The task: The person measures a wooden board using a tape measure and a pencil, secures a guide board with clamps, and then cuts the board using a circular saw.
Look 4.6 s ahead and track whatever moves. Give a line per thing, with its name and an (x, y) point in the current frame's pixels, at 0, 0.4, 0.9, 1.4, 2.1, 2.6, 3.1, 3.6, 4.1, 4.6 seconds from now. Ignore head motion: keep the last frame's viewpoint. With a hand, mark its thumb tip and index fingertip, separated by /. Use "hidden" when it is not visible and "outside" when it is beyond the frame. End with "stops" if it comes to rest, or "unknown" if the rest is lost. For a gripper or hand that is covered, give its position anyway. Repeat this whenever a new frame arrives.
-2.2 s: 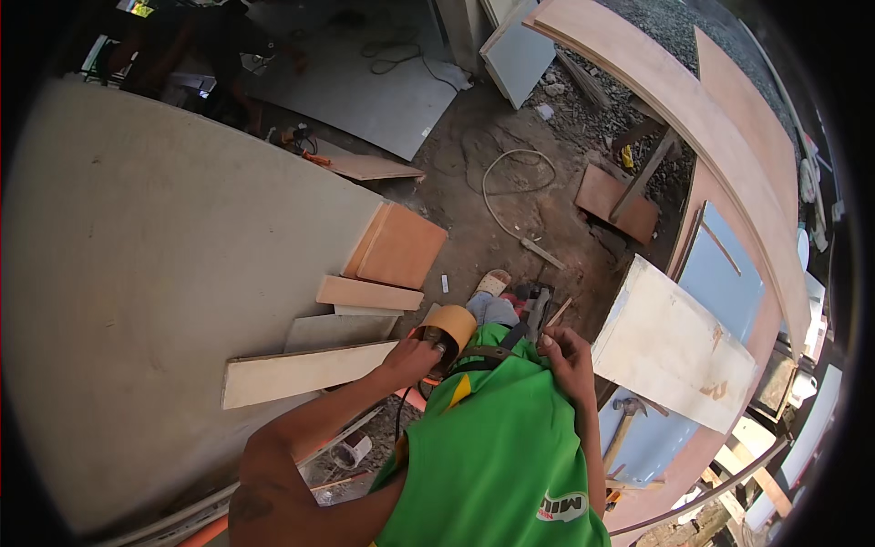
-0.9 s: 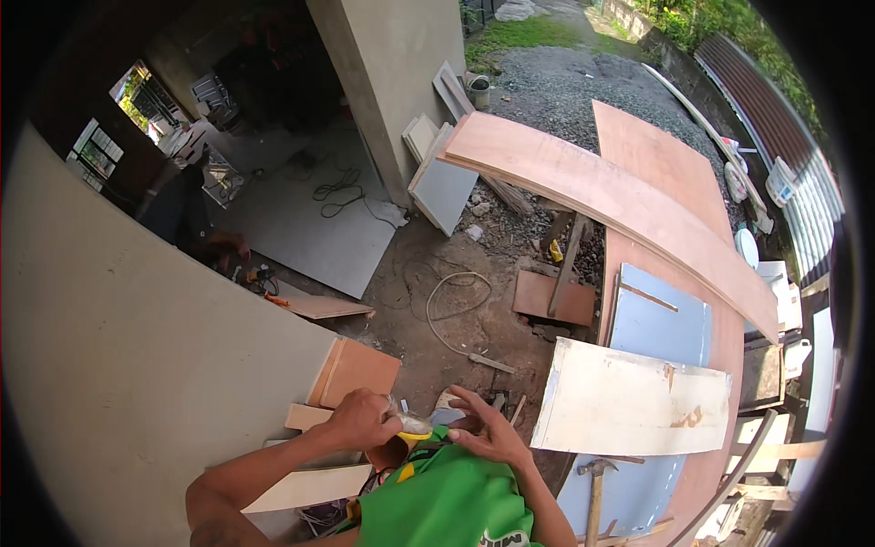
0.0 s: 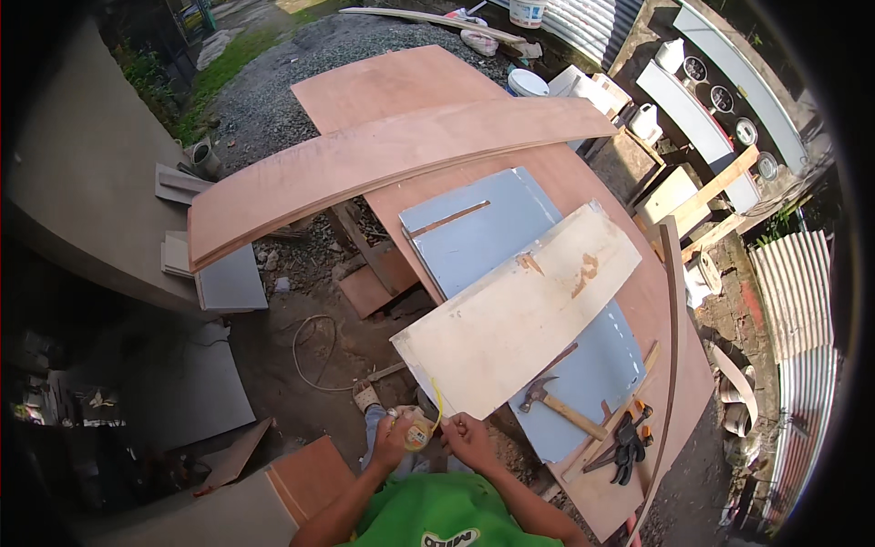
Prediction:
tape measure: (414, 432) (432, 461) (461, 454) (442, 448) (435, 447) (431, 451) stops
red pencil: hidden hidden hidden hidden hidden hidden hidden (524, 404) (496, 435) (498, 433)
left hand: (407, 418)/(418, 412) (427, 453)/(435, 451) (466, 460)/(461, 443) (449, 447)/(446, 452) (445, 443)/(450, 444) (440, 444)/(451, 442) stops
right hand: (440, 425)/(437, 434) (441, 448)/(449, 438) (472, 444)/(477, 452) (481, 411)/(494, 422) (488, 398)/(501, 410) unknown

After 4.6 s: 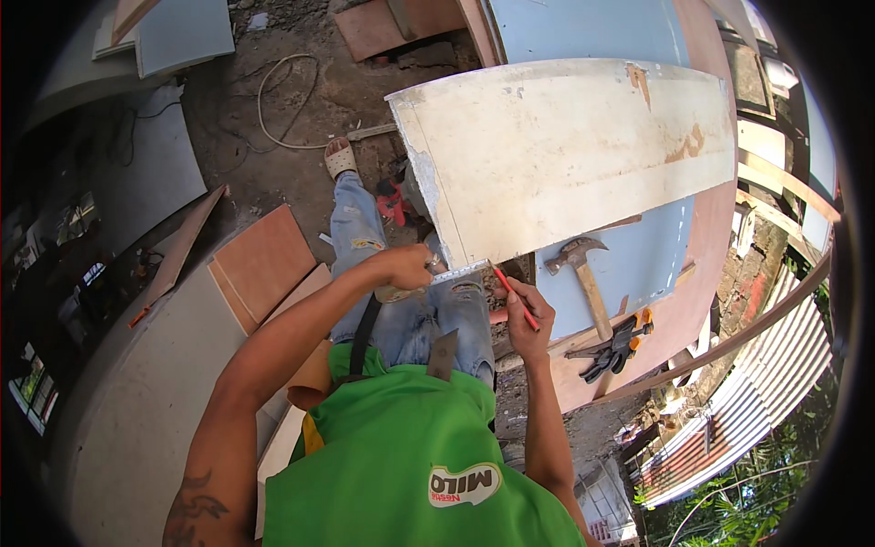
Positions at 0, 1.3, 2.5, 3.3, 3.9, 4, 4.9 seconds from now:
tape measure: (407, 283) (408, 282) (409, 278) (367, 137) (374, 137) stops
red pencil: (514, 297) (509, 299) (518, 293) (512, 169) (487, 156) stops
left hand: (426, 281)/(441, 275) (426, 281)/(443, 274) (424, 275)/(443, 270) (355, 139)/(392, 136) (357, 142)/(385, 143) (359, 141)/(386, 141) (362, 135)/(388, 139)
right hand: (510, 293)/(507, 280) (504, 295)/(503, 280) (515, 290)/(513, 275) (491, 149)/(499, 153) (465, 133)/(471, 133) (465, 133)/(471, 133) (459, 129)/(463, 126)

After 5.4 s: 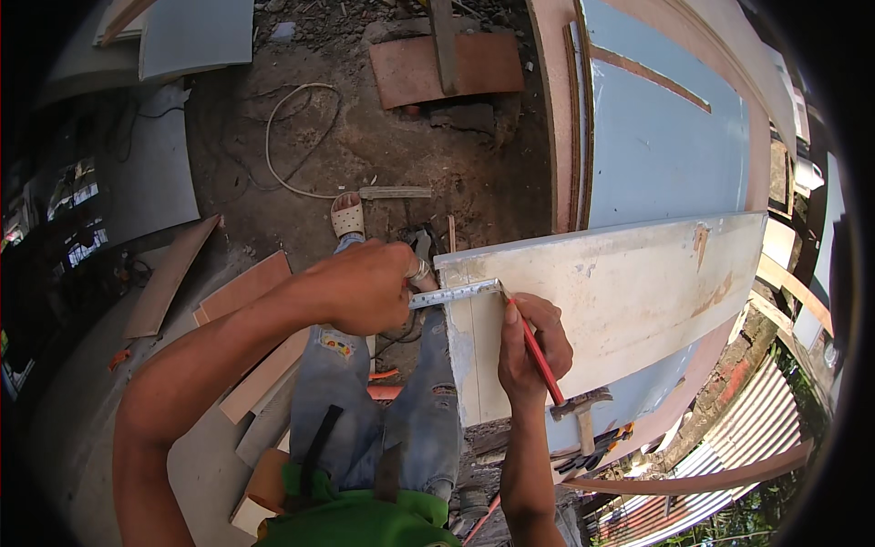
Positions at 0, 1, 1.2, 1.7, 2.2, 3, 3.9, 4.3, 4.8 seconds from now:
tape measure: (412, 291) (411, 292) (411, 292) (411, 290) (342, 336) hidden hidden hidden hidden
red pencil: (533, 346) (532, 345) (532, 344) (532, 340) (545, 387) (535, 470) (578, 438) (570, 441) (541, 449)
cream painted board: (615, 304) (615, 304) (615, 304) (615, 304) (615, 304) (615, 304) (615, 304) (615, 304) (631, 291)
narrow wooden guide strip: (595, 460) (595, 460) (595, 460) (595, 460) (595, 460) (607, 459) (613, 427) (611, 427) (596, 437)
left hand: (396, 295)/(424, 291) (390, 294)/(423, 289) (390, 293)/(423, 289) (391, 293)/(424, 288) (373, 320)/(371, 291) (292, 487)/(294, 472) (336, 482)/(332, 475) (359, 444)/(344, 417) (479, 334)/(459, 313)
right hand: (512, 308)/(516, 303) (511, 305)/(515, 301) (511, 304)/(516, 301) (508, 299)/(514, 297) (540, 348)/(549, 338) (553, 462)/(545, 457) (569, 434)/(577, 435) (559, 437)/(566, 440) (536, 443)/(533, 443)

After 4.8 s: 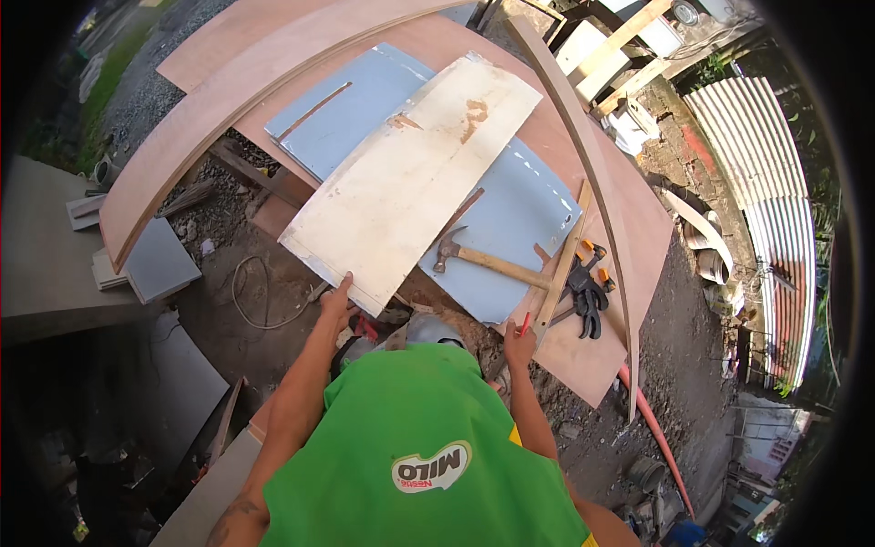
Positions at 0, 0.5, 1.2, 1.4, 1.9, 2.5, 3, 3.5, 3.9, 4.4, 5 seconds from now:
red pencil: (525, 325) (487, 260) (575, 369) (575, 358) (508, 304) (527, 309) (544, 330) (574, 404) (612, 397) (577, 402) (488, 367)
cream painted board: (410, 181) (408, 171) (442, 169) (466, 185) (465, 203) (475, 201) (490, 216) (551, 283) (575, 291) (556, 289) (387, 287)
light blue panel: (465, 219) (465, 219) (465, 219) (465, 219) (465, 219) (465, 219) (394, 150) (425, 195) (407, 202) (425, 196) (457, 188)
wood-handled claw hammer: (492, 263) (486, 263) (576, 368) (578, 358) stops
left hand: (352, 273)/(351, 281) (336, 264)/(338, 268) (362, 275)/(365, 259) (406, 291)/(411, 281) (441, 319)/(445, 317) (468, 307)/(461, 305) (458, 316)/(447, 315) (420, 310)/(410, 305) (358, 307)/(360, 294) (350, 295)/(359, 275) (457, 295)/(460, 284)
right hand: (510, 323)/(518, 329) (481, 276)/(493, 262) (567, 367)/(568, 380) (570, 353)/(569, 368) (487, 302)/(480, 298) (518, 300)/(513, 318) (524, 327)/(522, 324) (558, 399)/(553, 399) (597, 393)/(592, 395) (557, 401)/(560, 395) (413, 331)/(412, 331)

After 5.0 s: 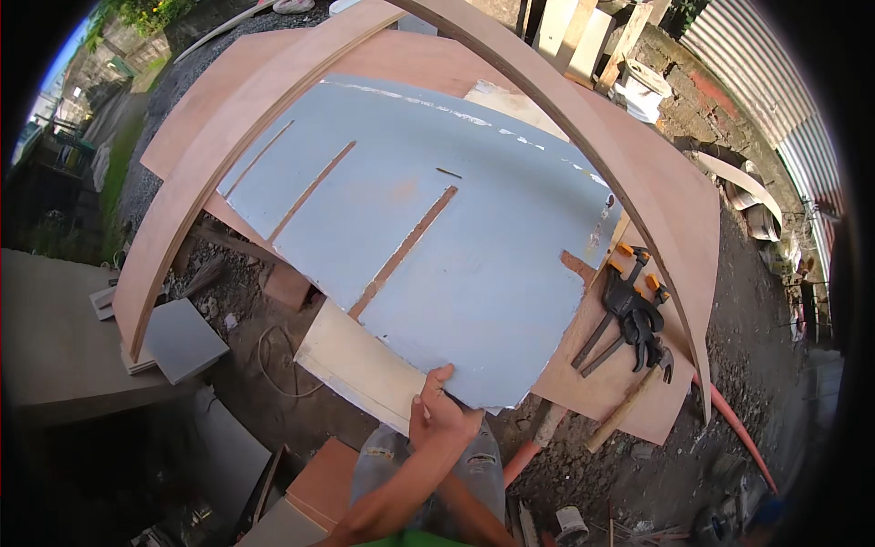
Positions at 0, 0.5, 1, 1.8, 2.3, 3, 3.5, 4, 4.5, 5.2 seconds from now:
red pencil: (518, 432) (418, 401) (532, 413) (570, 335) (563, 332) (564, 335) (558, 335) (600, 282) (615, 297) (450, 406)
cream painted board: (372, 362) (368, 348) (363, 344) (374, 357) (396, 358) (391, 363) (384, 351) (386, 351) (388, 346) (381, 338)
light blue panel: (424, 226) (424, 229) (413, 221) (419, 214) (431, 223) (434, 218) (446, 219) (433, 227) stops
narrow wooden guide strip: (615, 239) (615, 239) (615, 239) (615, 239) (615, 239) (615, 239) (615, 239) (598, 285) (606, 336) (343, 358)
left hand: (447, 368)/(456, 347) (472, 355)/(475, 346) (386, 383)/(380, 389) (337, 417)/(349, 412) (346, 427)/(356, 424) (339, 426)/(355, 413) (344, 394)/(357, 386) (344, 398)/(358, 393) (353, 396)/(374, 399) (357, 388)/(335, 378)
right hand: (419, 404)/(420, 402) (408, 397)/(406, 411) (523, 408)/(510, 420) (548, 325)/(549, 341) (542, 328)/(552, 353) (538, 329)/(538, 345) (539, 328)/(541, 353) (583, 291)/(600, 300) (598, 308)/(623, 300) (438, 414)/(445, 387)

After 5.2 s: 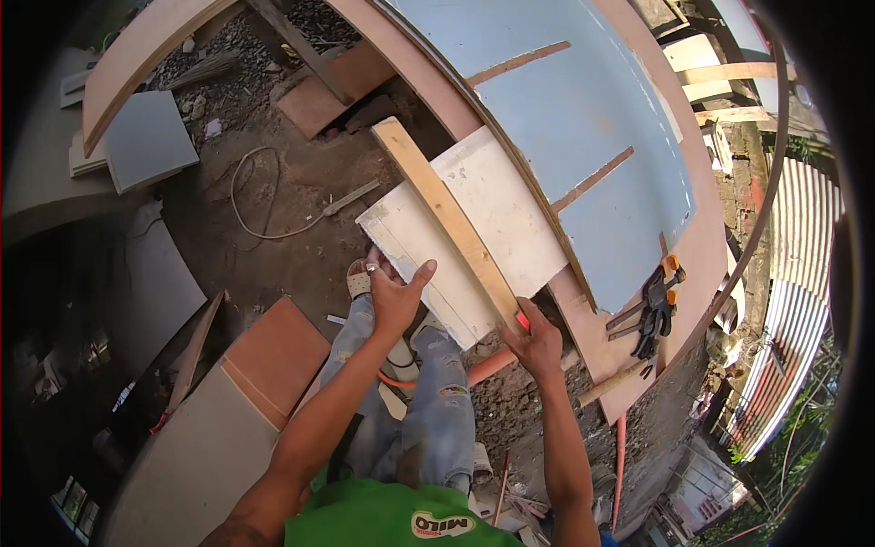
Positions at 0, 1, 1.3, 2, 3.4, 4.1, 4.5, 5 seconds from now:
red pencil: (524, 321) (631, 323) (627, 267) stops
narrow wooden guide strip: (455, 226) (496, 290) (510, 304) (505, 300) (460, 280) (457, 280) (458, 273) (457, 272)
black and orange bar clamp: (656, 317) (656, 317) (656, 317) (649, 324) (570, 337) (546, 325) stops
left hand: (434, 264)/(388, 239) (470, 282)/(438, 235) (468, 301)/(441, 234) (472, 311)/(438, 236) (466, 243)/(426, 209) (461, 241)/(425, 210) (466, 234)/(431, 209) (465, 233)/(430, 208)
right hand: (504, 325)/(524, 300) (627, 336)/(632, 322) (612, 283)/(623, 271) (647, 311)/(668, 294) (575, 354)/(567, 334) (553, 345)/(550, 334) stops

